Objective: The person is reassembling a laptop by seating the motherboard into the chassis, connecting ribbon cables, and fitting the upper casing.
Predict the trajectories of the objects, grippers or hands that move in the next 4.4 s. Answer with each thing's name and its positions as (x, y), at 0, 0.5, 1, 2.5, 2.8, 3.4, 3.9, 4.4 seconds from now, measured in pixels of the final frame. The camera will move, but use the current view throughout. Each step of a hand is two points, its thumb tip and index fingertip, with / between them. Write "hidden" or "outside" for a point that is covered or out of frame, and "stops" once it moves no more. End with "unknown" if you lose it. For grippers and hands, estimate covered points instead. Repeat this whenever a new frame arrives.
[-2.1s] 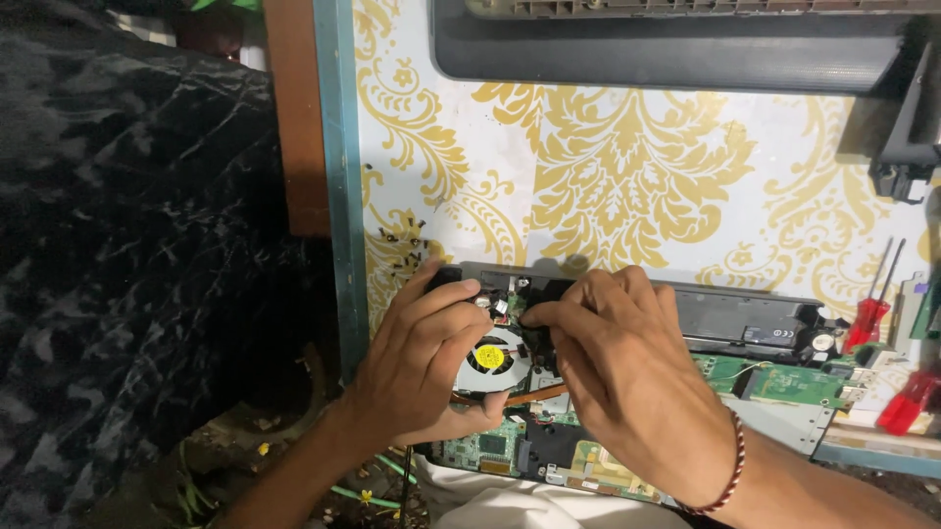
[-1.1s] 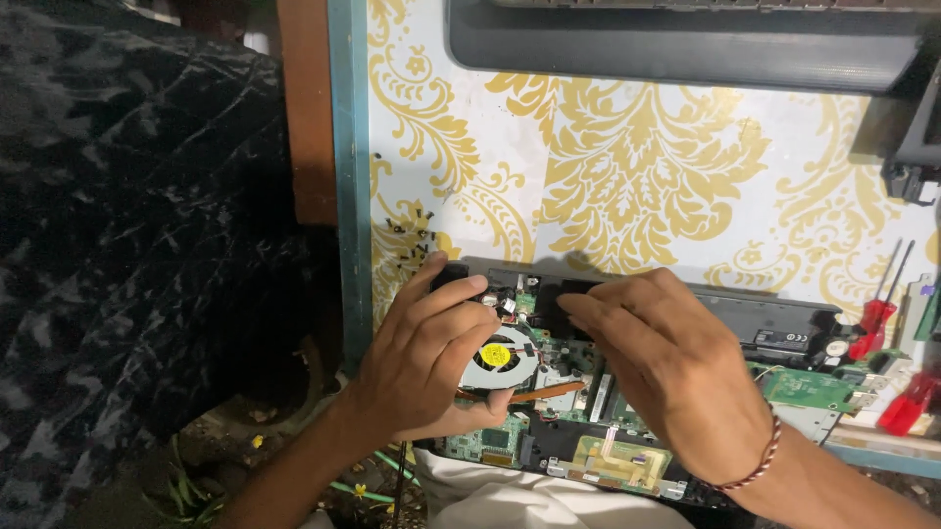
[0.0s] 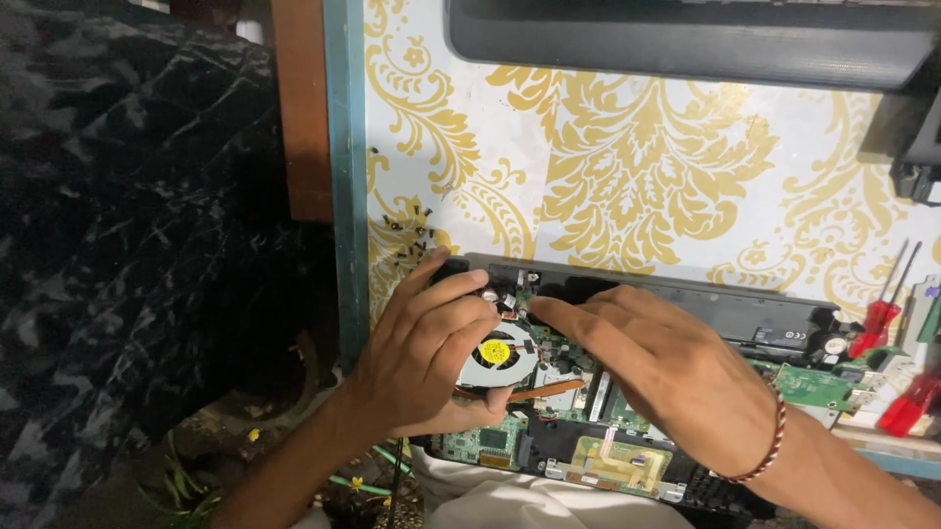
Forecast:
black laptop chassis with motherboard: (625, 400) (621, 399) (625, 400) (663, 420) (675, 424) (892, 399) (870, 183) (841, 182)
left hand: (509, 370)/(497, 319) (507, 371)/(496, 319) (501, 370)/(499, 303) (567, 498)/(607, 392) (552, 513)/(620, 436) (670, 519)/(657, 278) outside (508, 214)/(541, 220)
right hand: (587, 361)/(541, 303) (598, 352)/(534, 284) (582, 341)/(544, 284) (847, 481)/(903, 452) (870, 505)/(858, 467) outside outside outside

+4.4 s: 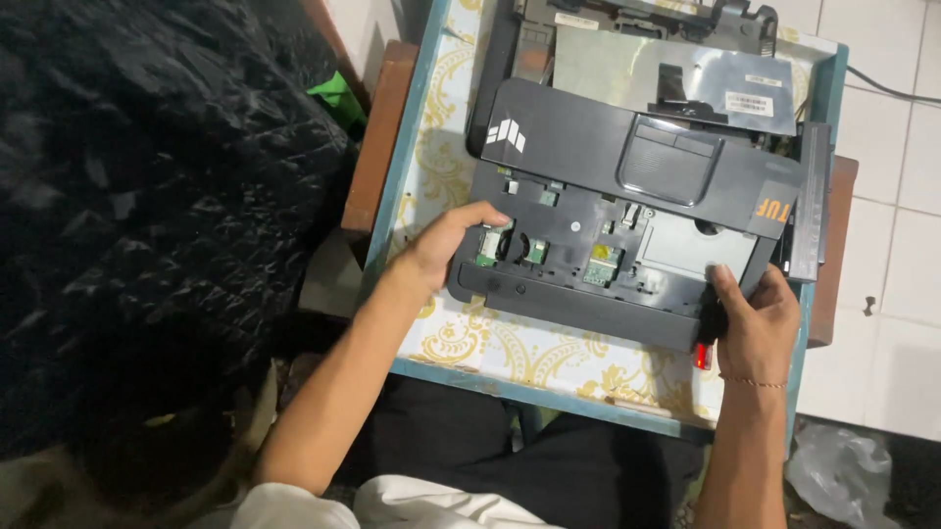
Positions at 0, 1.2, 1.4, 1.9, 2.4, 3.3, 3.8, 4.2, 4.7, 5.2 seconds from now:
black laptop chassis with motherboard: (623, 210) (612, 225) (608, 224) (608, 223) (611, 227) (565, 205) (565, 202) (580, 210) stops
red-handled screwdriver: (703, 351) (731, 340) (748, 346) (753, 349) (724, 344) (603, 245) (567, 233) (581, 227) (600, 245) (624, 263)
left hand: (495, 218)/(508, 230) (506, 245)/(517, 236) (508, 250)/(518, 235) (509, 251)/(523, 232) (514, 255)/(523, 240) (502, 240)/(512, 229) (504, 237)/(495, 236) (511, 243)/(522, 242) (510, 244)/(522, 236) (512, 243)/(498, 250)
right hand: (721, 276)/(731, 265) (720, 341)/(736, 335) (741, 352)/(747, 333) (767, 356)/(752, 341) (706, 336)/(724, 330) (552, 242)/(563, 231) (537, 236)/(542, 224) (541, 227)/(549, 227) (553, 235)/(563, 230) (578, 247)/(590, 238)

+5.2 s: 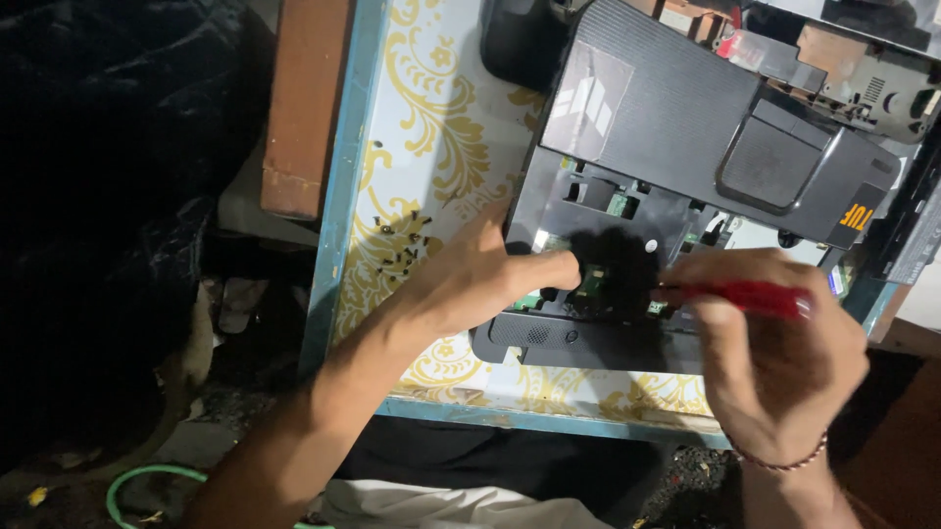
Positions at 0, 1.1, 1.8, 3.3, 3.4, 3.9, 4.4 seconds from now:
black laptop chassis with motherboard: (694, 210) (699, 212) (682, 200) (729, 237) (729, 237) (728, 237) (721, 242)
red-handled screwdriver: (735, 297) (641, 390) (649, 385) (611, 397) (614, 394) (619, 386) (625, 387)
left hand: (576, 268)/(548, 275) (578, 265)/(585, 248) (568, 241)/(553, 277) (589, 257)/(563, 191) (585, 256)/(569, 195) (591, 285)/(602, 279) (587, 288)/(599, 280)
right hand: (691, 293)/(713, 277) (622, 359)/(637, 352) (624, 370)/(630, 354) (588, 378)/(604, 357) (591, 377)/(608, 352) (597, 370)/(613, 348) (602, 371)/(616, 352)

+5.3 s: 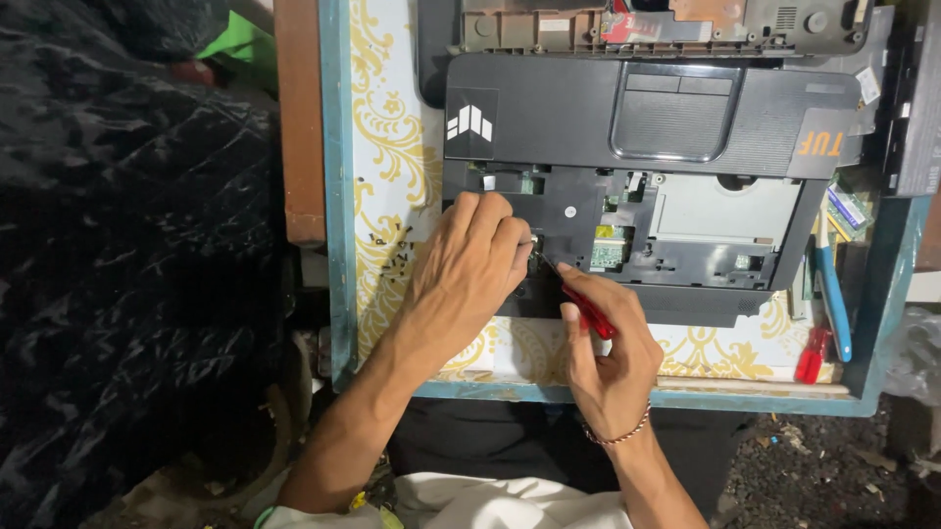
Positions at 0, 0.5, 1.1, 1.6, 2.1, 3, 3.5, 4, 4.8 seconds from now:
left hand: (523, 242)/(518, 236) (523, 244)/(515, 239) (520, 240)/(515, 239) (522, 239)/(513, 249) (518, 240)/(491, 223) (520, 238)/(452, 131) (522, 238)/(458, 133) (524, 240)/(490, 143) (534, 246)/(527, 252)

